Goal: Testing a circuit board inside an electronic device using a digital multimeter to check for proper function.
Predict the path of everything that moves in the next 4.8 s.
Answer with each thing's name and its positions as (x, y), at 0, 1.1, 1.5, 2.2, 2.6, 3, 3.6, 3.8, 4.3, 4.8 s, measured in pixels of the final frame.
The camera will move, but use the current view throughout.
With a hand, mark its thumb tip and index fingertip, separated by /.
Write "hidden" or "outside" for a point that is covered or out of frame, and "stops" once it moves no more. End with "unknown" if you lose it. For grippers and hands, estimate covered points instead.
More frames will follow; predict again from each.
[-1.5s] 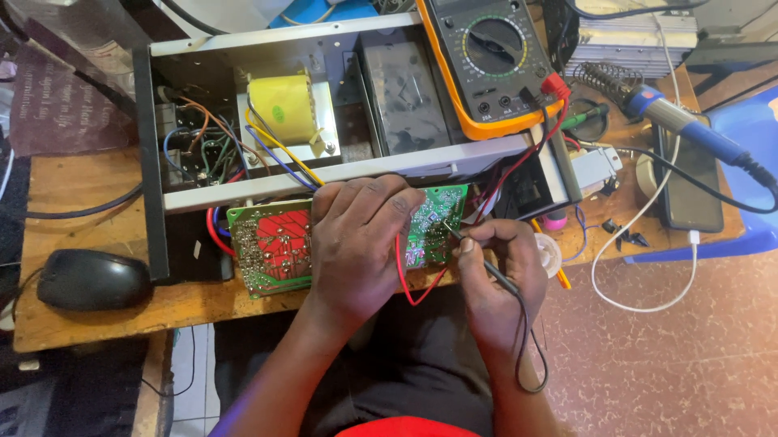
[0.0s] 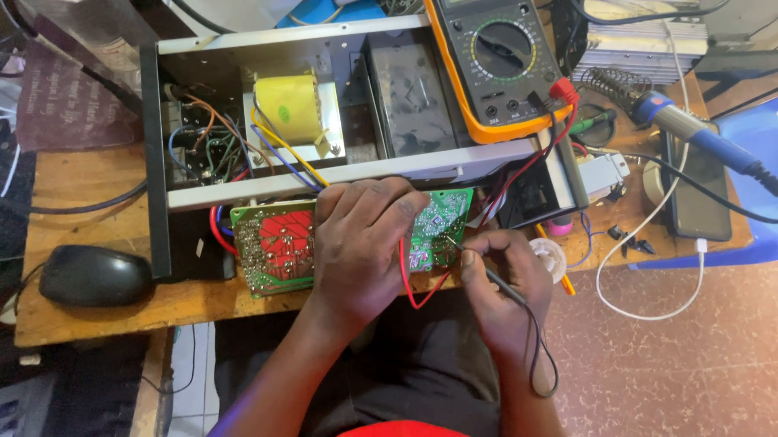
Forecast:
black multimeter probe: (492, 276) (490, 292) (475, 255) (503, 267) (519, 263) (507, 265) (489, 271) (481, 271) (471, 267) (377, 300)
red multimeter test lead: (402, 249) (401, 253) (396, 254) (259, 314) (263, 324) (267, 340) (284, 324) (258, 344) (303, 302) (294, 296)
left hand: (430, 224)/(427, 201) (425, 221)/(427, 200) (427, 236)/(424, 210) (268, 300)/(262, 293) (274, 316)/(272, 304) (286, 341)/(280, 330) (299, 314)/(297, 301) (279, 335)/(269, 337) (304, 279)/(307, 292) (310, 286)/(299, 284)
right hand: (470, 254)/(471, 255) (466, 255)/(461, 250) (460, 224)/(456, 201) (467, 237)/(464, 228) (476, 233)/(487, 203) (468, 238)/(479, 197) (455, 235)/(466, 197) (452, 237)/(468, 193) (447, 234)/(468, 186) (357, 297)/(360, 286)

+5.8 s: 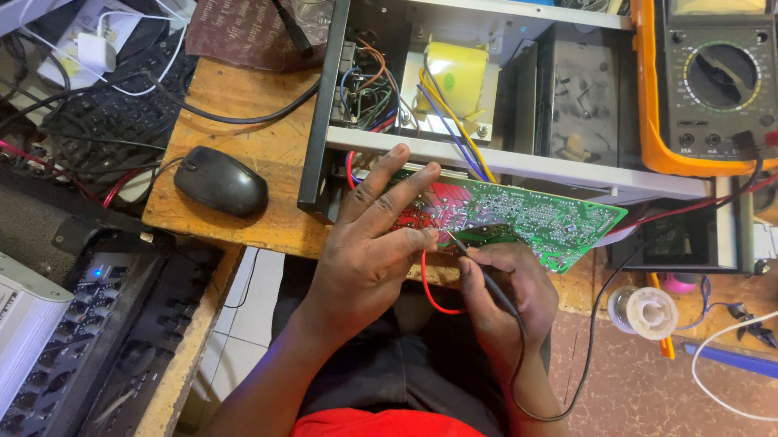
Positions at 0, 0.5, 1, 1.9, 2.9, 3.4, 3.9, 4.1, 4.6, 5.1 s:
black multimeter probe: (485, 277) (485, 275) (486, 270) (497, 270) (511, 263) (508, 267) (506, 261) stops
left hand: (420, 231)/(433, 248) (434, 237)/(429, 251) (434, 238)/(426, 254) (439, 240)/(433, 253) (436, 239)/(433, 254) (434, 241)/(436, 253) (435, 242)/(436, 248) (432, 241)/(436, 250) (437, 237)/(442, 243) (439, 235)/(446, 242)
right hand: (467, 259)/(470, 257) (467, 257)/(471, 255) (466, 258)/(471, 249) (479, 259)/(476, 246) (491, 253)/(484, 237) (490, 250)/(486, 243) (489, 249)/(482, 239) (491, 246)/(484, 237) (492, 245)/(484, 238) (486, 245)/(484, 237)

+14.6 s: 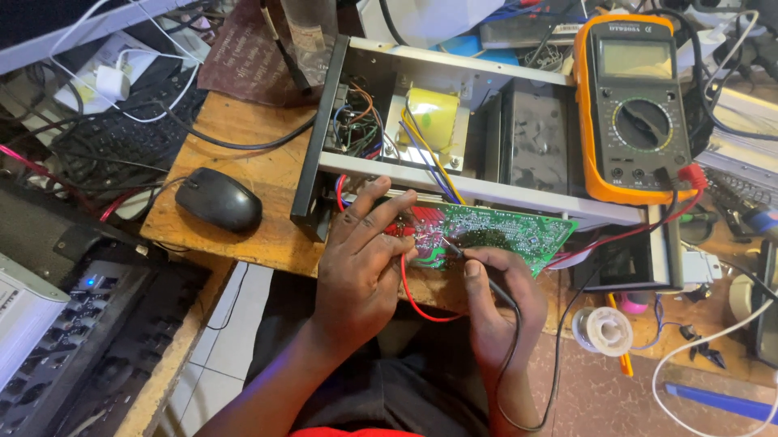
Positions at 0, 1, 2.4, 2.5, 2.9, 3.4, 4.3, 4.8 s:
black multimeter probe: (485, 277) (483, 282) (580, 305) (598, 309) (575, 294) (568, 290) stops
right hand: (473, 263)/(468, 257) (474, 270)/(466, 259) (567, 288)/(589, 283) (580, 286)/(600, 287) (557, 275)/(574, 277) (553, 271)/(564, 271) (549, 273)/(555, 273) (547, 274)/(552, 271)

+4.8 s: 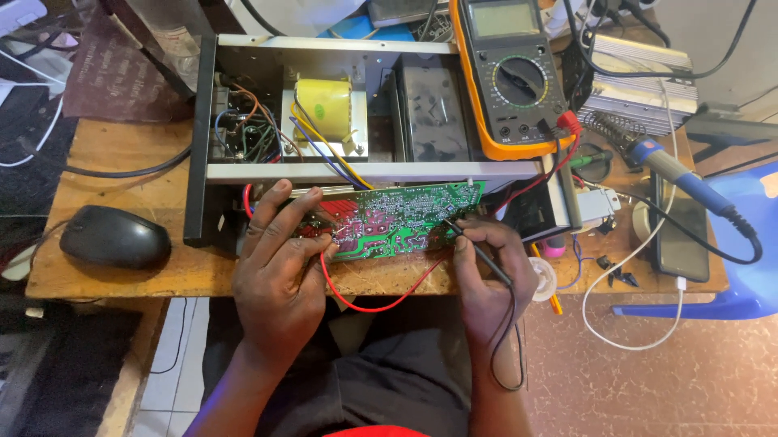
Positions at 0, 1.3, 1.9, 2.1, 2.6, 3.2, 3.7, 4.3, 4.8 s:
black multimeter probe: (481, 254) (480, 256) (484, 256) (485, 256) (484, 255) (483, 254) (483, 253) (468, 262) (434, 264)
red multimeter test lead: (322, 259) (324, 262) (324, 260) (324, 261) (324, 260) (323, 260) (325, 263) (372, 245) (370, 246)
left hand: (330, 234)/(331, 242) (330, 237)/(332, 243) (331, 238)/(333, 244) (330, 236)/(332, 243) (331, 237)/(332, 245) (328, 237)/(333, 244) (331, 241)/(332, 252) (380, 227)/(383, 234) (378, 229)/(383, 235)
right hand: (464, 239)/(468, 236) (463, 240)/(465, 237) (466, 241)/(469, 236) (469, 240)/(471, 235) (468, 240)/(470, 237) (467, 239)/(470, 236) (468, 240)/(470, 236) (452, 246)/(456, 243) (421, 257)/(423, 248)

